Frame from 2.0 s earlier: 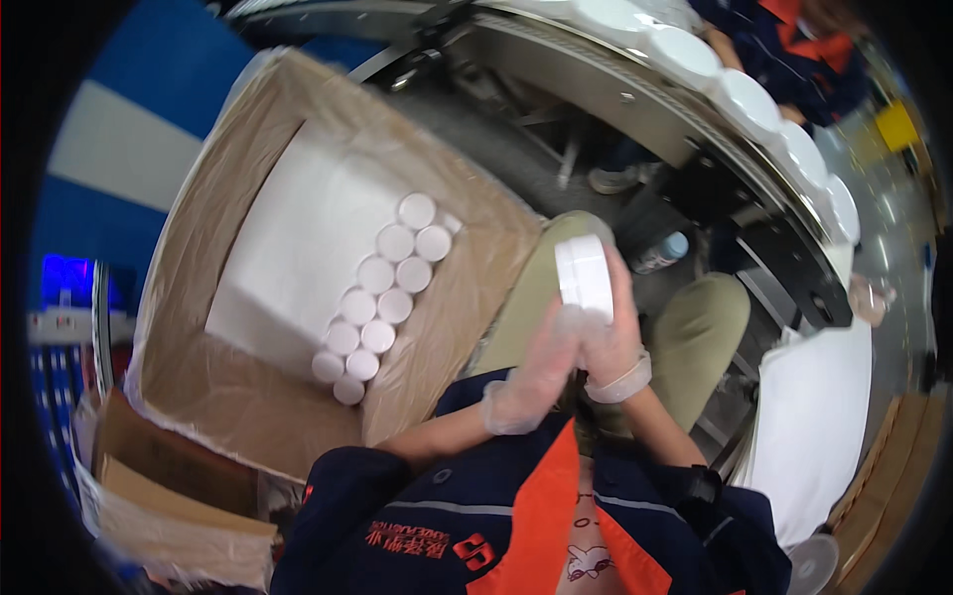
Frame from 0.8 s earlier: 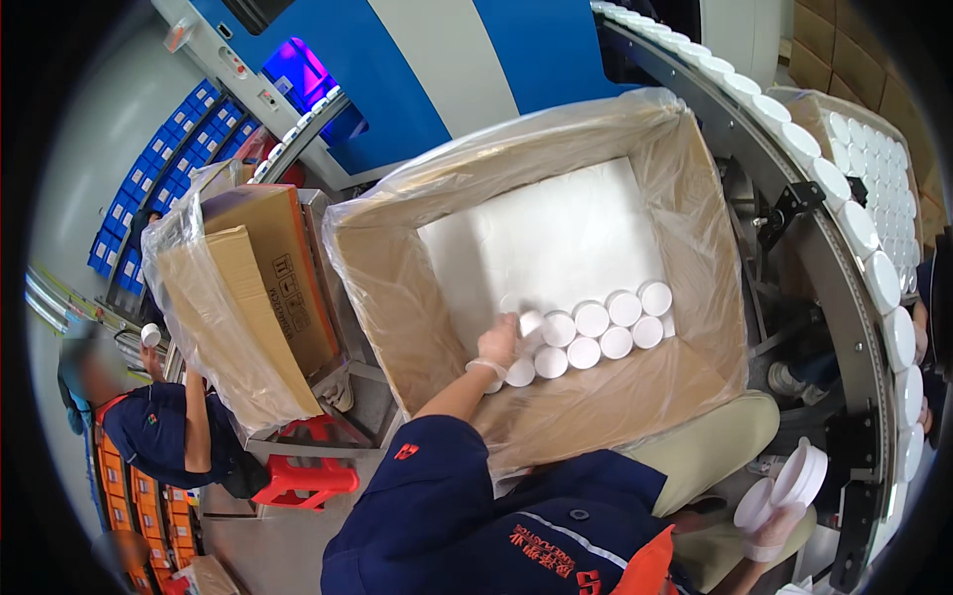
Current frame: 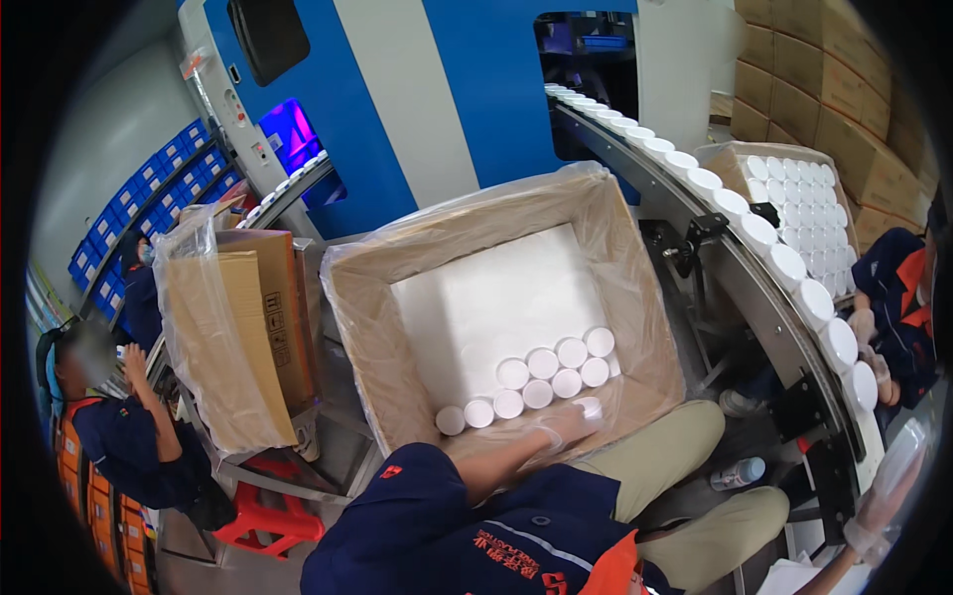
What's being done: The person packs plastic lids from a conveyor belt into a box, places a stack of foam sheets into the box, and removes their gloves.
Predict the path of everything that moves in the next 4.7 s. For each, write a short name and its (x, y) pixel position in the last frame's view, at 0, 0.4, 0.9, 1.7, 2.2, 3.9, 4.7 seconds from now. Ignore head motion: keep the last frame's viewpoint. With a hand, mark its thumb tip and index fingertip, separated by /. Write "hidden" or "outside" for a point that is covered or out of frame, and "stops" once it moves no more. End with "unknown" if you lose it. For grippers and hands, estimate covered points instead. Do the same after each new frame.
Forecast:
white plastic lid: (901, 454) (897, 417) (862, 382) hidden hidden hidden hidden
white plastic lid: (590, 409) (576, 407) (580, 411) (675, 392) (740, 420) hidden hidden
white plastic lid: (512, 373) (512, 373) (512, 373) (512, 373) hidden (642, 499) hidden
white plastic lid: (542, 363) (542, 363) (542, 363) (542, 363) (542, 363) (673, 449) (889, 459)
white plastic lid: (599, 342) (599, 342) (599, 342) (599, 342) (599, 342) (599, 342) (597, 381)
left hand: (601, 424)/(581, 415) (574, 419)/(557, 414) (579, 420)/(560, 410) (649, 428)/(663, 425) (546, 368)/(536, 334) (610, 385)/(608, 372) (588, 388)/(585, 369)

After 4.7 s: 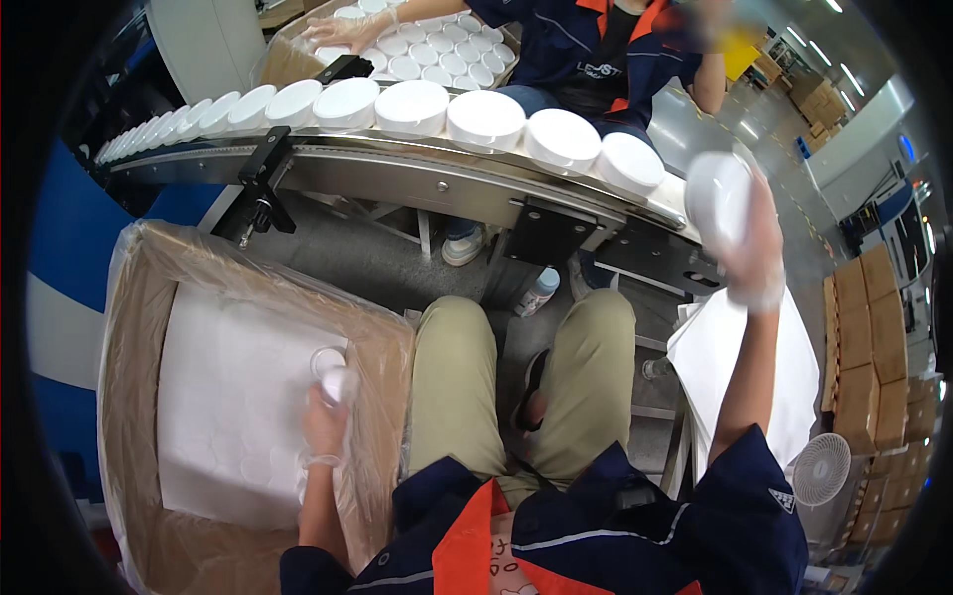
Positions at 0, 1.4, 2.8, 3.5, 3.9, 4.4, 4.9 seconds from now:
white plastic lid: (338, 384) (425, 366) (669, 297) (632, 159) hidden hidden hidden
white plastic lid: (316, 518) (316, 518) (318, 487) (353, 434) (346, 417) (416, 378) (498, 360)
white plastic lid: (314, 477) (314, 477) (314, 477) hidden hidden (460, 423) (523, 411)
left hand: (340, 395)/(320, 384) (424, 438)/(422, 408) (328, 496)/(308, 498) (370, 445)/(353, 443) (361, 442)/(354, 432) (389, 414)/(400, 392) (331, 434)/(301, 421)
right hand: (699, 227)/(736, 164) (440, 420)/(440, 342) (637, 338)/(678, 246) (647, 168)/(641, 129) (659, 208)/(661, 180) (410, 397)/(416, 366) (495, 399)/(490, 349)

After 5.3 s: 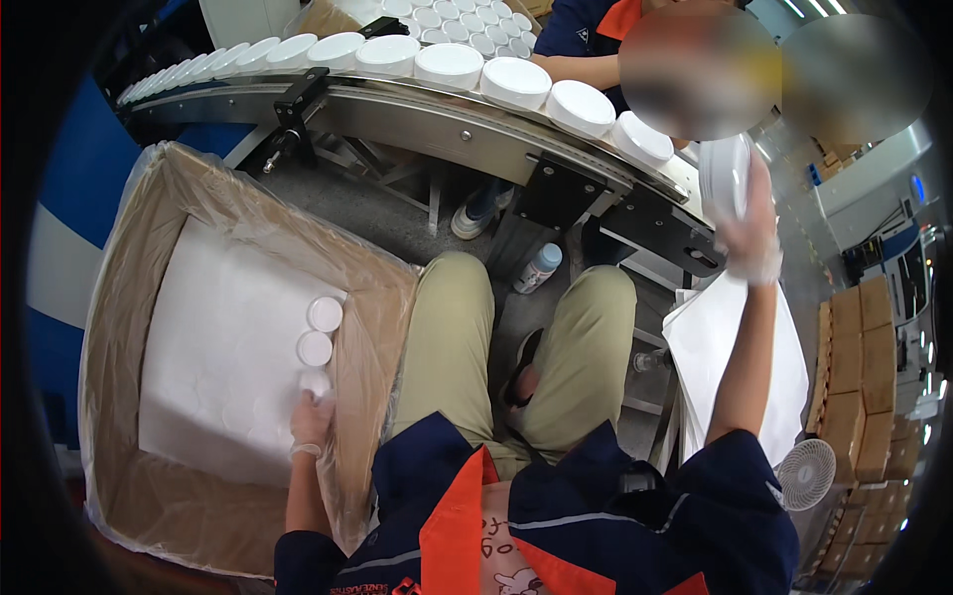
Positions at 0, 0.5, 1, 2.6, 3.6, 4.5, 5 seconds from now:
white plastic lid: (725, 178) (686, 158) (642, 136) hidden hidden hidden hidden
white plastic lid: (314, 384) (332, 380) (335, 380) (662, 210) (655, 131) hidden hidden
white plastic lid: (325, 314) (325, 314) (325, 314) (334, 325) (339, 340) (611, 282) (703, 164)
left hand: (325, 400)/(304, 393) (346, 394)/(322, 389) (348, 394)/(326, 387) (333, 340)/(320, 328) (344, 336)/(341, 334) (572, 344)/(561, 276) (655, 353)/(604, 241)
right hand: (696, 204)/(736, 144) (686, 191)/(688, 140) (654, 154)/(648, 107) (637, 240)/(678, 183) (648, 127)/(657, 114) (620, 364)/(675, 200) (672, 204)/(721, 145)

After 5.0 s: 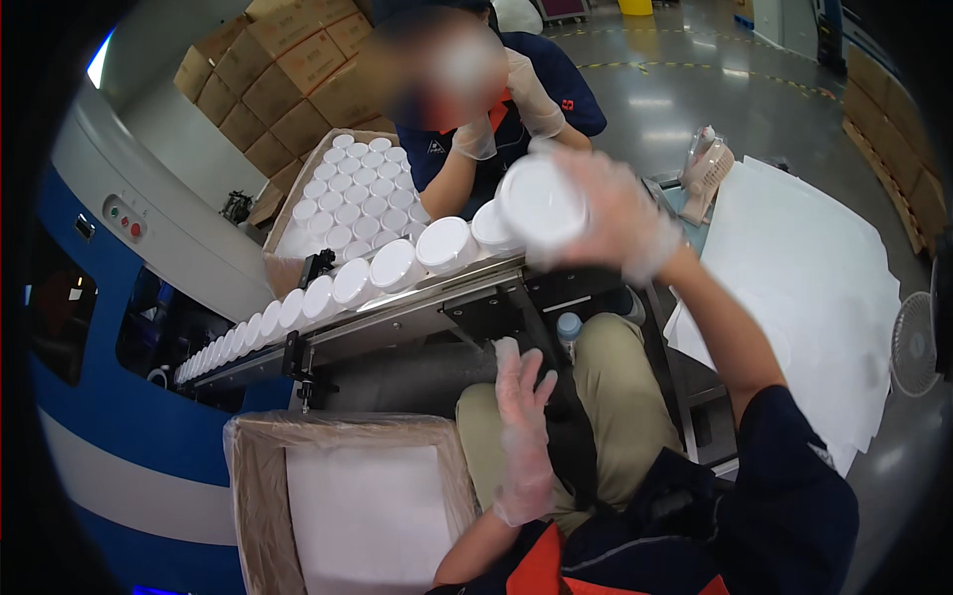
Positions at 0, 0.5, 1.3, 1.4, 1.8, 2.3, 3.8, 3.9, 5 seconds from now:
stack of white foam sheets: (797, 290) (797, 290) (797, 290) (797, 290) (807, 317) (806, 314) (226, 504) (216, 510) (290, 563)
left hand: (521, 451)/(504, 348) (527, 430)/(562, 412) (673, 306)/(652, 288) (691, 290)/(667, 273) (722, 259)/(696, 251) (716, 249)/(691, 240) outside outside outside
right hand: (545, 265)/(540, 171) (562, 225)/(551, 177) (687, 212)/(703, 170) (767, 252)/(795, 222) (865, 401)/(877, 419) (860, 397)/(857, 417) (428, 317)/(409, 274) (387, 346)/(370, 296) (277, 487)/(253, 426)

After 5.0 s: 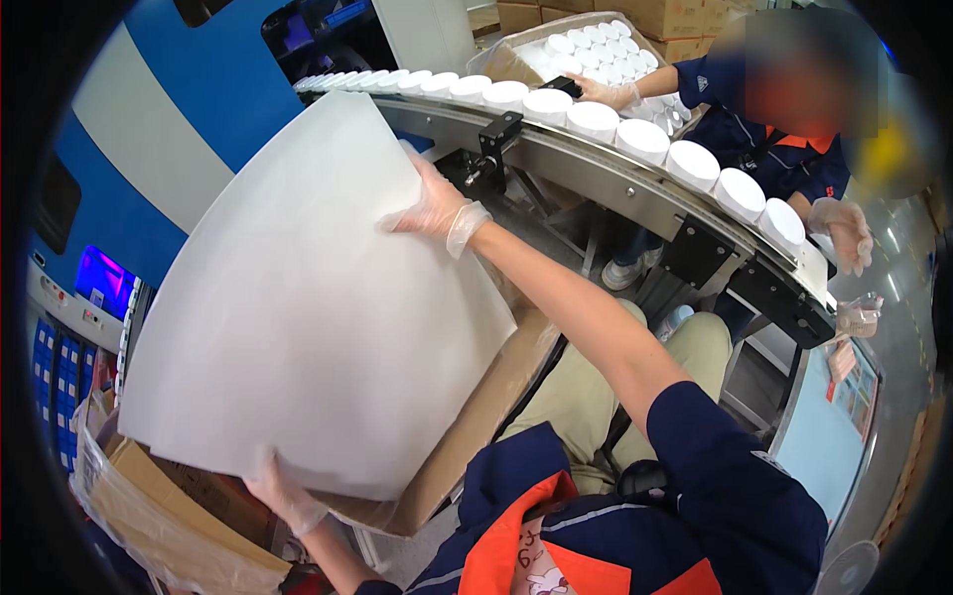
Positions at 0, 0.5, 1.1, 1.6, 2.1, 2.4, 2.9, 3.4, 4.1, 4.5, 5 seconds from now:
stack of white foam sheets: (313, 312) (318, 332) (359, 307) (337, 321) (334, 342) (331, 323) (366, 313) stops
translucent disposable glove: hidden hidden hidden hidden hidden hidden hidden hidden (517, 324) (542, 345) (729, 408)
left hand: (268, 447)/(247, 430) (351, 459)/(322, 468) (273, 318)/(233, 302) (413, 402)/(383, 372) (444, 341)/(467, 339) (378, 303)/(392, 316) (459, 303)/(471, 310) (516, 353)/(532, 356) (530, 337)/(530, 317) (530, 334)/(563, 307) (657, 403)/(665, 398)
right hand: (382, 228)/(402, 156) (427, 312)/(453, 251) (459, 358)/(473, 293) (477, 373)/(487, 321) (479, 433)/(474, 370) (478, 429)/(467, 377) (511, 403)/(511, 360) (508, 390)/(513, 384) (530, 347)/(539, 337) (575, 334)/(583, 302) (810, 405)/(805, 404)

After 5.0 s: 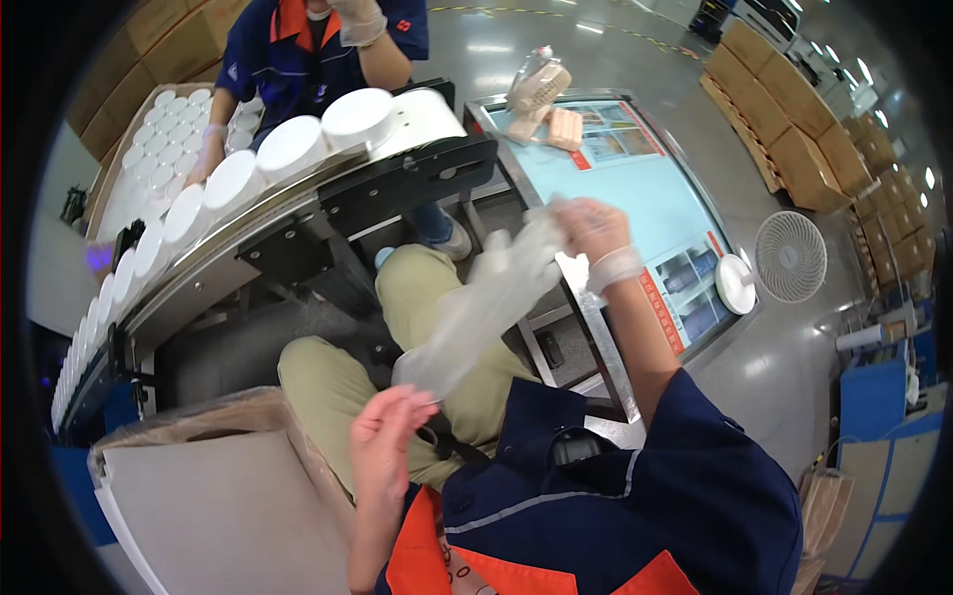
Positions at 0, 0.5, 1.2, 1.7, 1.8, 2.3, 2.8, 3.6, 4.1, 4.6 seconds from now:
stack of white foam sheets: (223, 521) (223, 521) (223, 521) (223, 521) (223, 521) (223, 521) (223, 521) (235, 551) (240, 561) (233, 524)
translucent disposable glove: (479, 305) (587, 250) stops
translucent disposable glove: hidden hidden (392, 366) (358, 379) (376, 307) (383, 408) (648, 226) (661, 264) stops
left hand: (394, 402)/(401, 383) (534, 392)/(487, 350) (367, 374)/(349, 366) (395, 431)/(363, 416) (425, 460)/(390, 427) (291, 361)/(295, 398) (249, 405)/(228, 389) unknown
right hand: (557, 213)/(552, 217) (438, 294)/(432, 291) (355, 369)/(351, 367) (327, 438)/(314, 373) (365, 348)/(362, 356) (417, 412)/(392, 408) (690, 260)/(677, 254) (658, 260)/(686, 239) (408, 408)/(389, 390) (442, 317)/(434, 292)

